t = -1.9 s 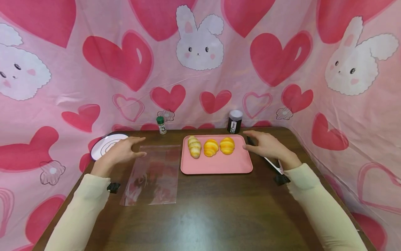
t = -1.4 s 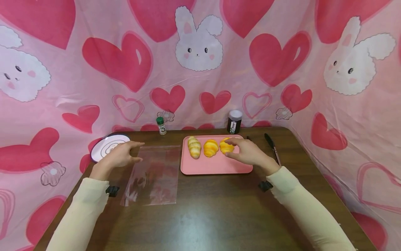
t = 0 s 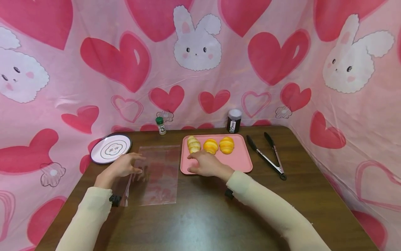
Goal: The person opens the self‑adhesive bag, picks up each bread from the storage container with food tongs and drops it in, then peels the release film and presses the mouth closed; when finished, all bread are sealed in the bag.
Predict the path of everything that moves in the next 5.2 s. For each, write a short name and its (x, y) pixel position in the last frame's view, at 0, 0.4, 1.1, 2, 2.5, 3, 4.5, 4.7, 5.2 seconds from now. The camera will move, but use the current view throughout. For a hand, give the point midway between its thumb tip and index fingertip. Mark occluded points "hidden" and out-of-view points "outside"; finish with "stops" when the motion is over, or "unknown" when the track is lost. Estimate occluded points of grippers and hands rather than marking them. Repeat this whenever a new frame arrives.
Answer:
clear plastic self-adhesive bag: (154, 176) (154, 176) (154, 176) (154, 177) (154, 176) (155, 178) (152, 175) (154, 176) (163, 178)
left hand: (142, 166) (141, 168) (143, 171) (139, 174) (140, 175) (140, 176) (136, 165) (140, 165) (151, 165)
right hand: (187, 165) (180, 167) (176, 172) (173, 176) (173, 177) (173, 178) (186, 158) (189, 154) (191, 150)

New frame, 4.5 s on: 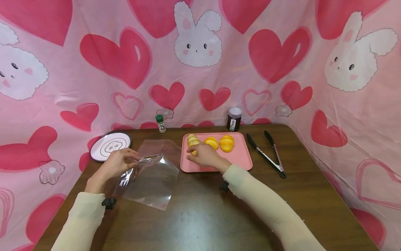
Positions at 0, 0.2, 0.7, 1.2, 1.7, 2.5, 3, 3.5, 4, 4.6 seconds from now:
clear plastic self-adhesive bag: (152, 173) (154, 174) (163, 176) (168, 178) (170, 179) (174, 176) (171, 179) (169, 175) (166, 181) (165, 171)
left hand: (136, 163) (140, 162) (151, 163) (156, 166) (159, 160) (180, 158) (182, 159) (179, 155) (177, 153) (172, 151)
right hand: (186, 156) (190, 152) (191, 148) (190, 152) (189, 150) (185, 152) (183, 152) (184, 152) (186, 153) (185, 156)

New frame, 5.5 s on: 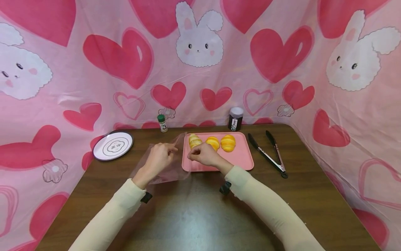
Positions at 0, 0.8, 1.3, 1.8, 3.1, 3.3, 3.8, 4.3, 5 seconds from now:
left hand: (174, 152) (174, 160) (176, 160) (175, 159) (179, 161) (180, 162) (182, 161) (181, 161) (177, 159)
right hand: (187, 158) (189, 159) (190, 159) (189, 157) (189, 152) (189, 152) (193, 153) (193, 152) (228, 143)

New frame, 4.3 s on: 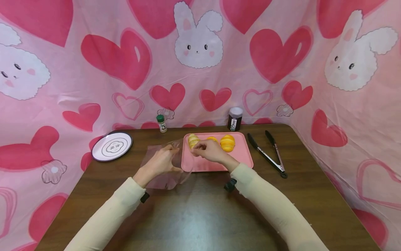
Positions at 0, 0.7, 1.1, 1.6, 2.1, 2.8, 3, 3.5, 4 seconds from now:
black and steel food tongs: (269, 153) (269, 153) (269, 153) (263, 149) (264, 150) (265, 146) (266, 144) (253, 139) (233, 141)
left hand: (180, 162) (177, 159) (176, 158) stops
right hand: (192, 152) (228, 143) (252, 144) (269, 148) (273, 154) (273, 149) (273, 148) (260, 144) (241, 151)

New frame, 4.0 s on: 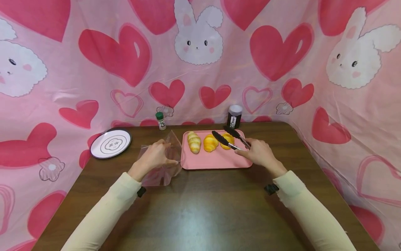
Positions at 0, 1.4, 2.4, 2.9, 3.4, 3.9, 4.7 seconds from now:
black and steel food tongs: (238, 144) (209, 155) (210, 156) (211, 158) (216, 155) (223, 151) (223, 154)
right hand: (241, 150) (212, 160) (214, 161) (214, 165) (220, 159) (228, 156) (226, 156)

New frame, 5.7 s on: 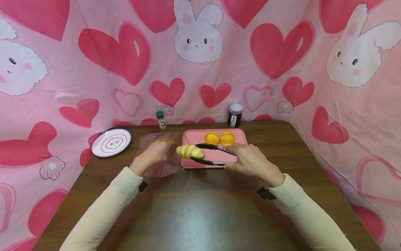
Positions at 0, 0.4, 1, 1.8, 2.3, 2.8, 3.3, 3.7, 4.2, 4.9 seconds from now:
black and steel food tongs: (217, 155) (215, 158) (214, 158) (213, 159) (211, 159) (208, 158) (204, 157) (205, 160) (209, 161) (207, 163)
long pale striped croissant: (190, 152) (188, 153) (188, 154) (187, 157) (186, 156) (185, 155) (184, 154) (184, 158) stops
left hand: (170, 151) (172, 151) (172, 148) (176, 154) (176, 156) (179, 154) (183, 155) (179, 152) stops
right hand: (224, 158) (221, 160) (220, 162) (218, 163) (217, 163) (214, 162) (210, 162) (212, 164) (217, 167) (214, 167)

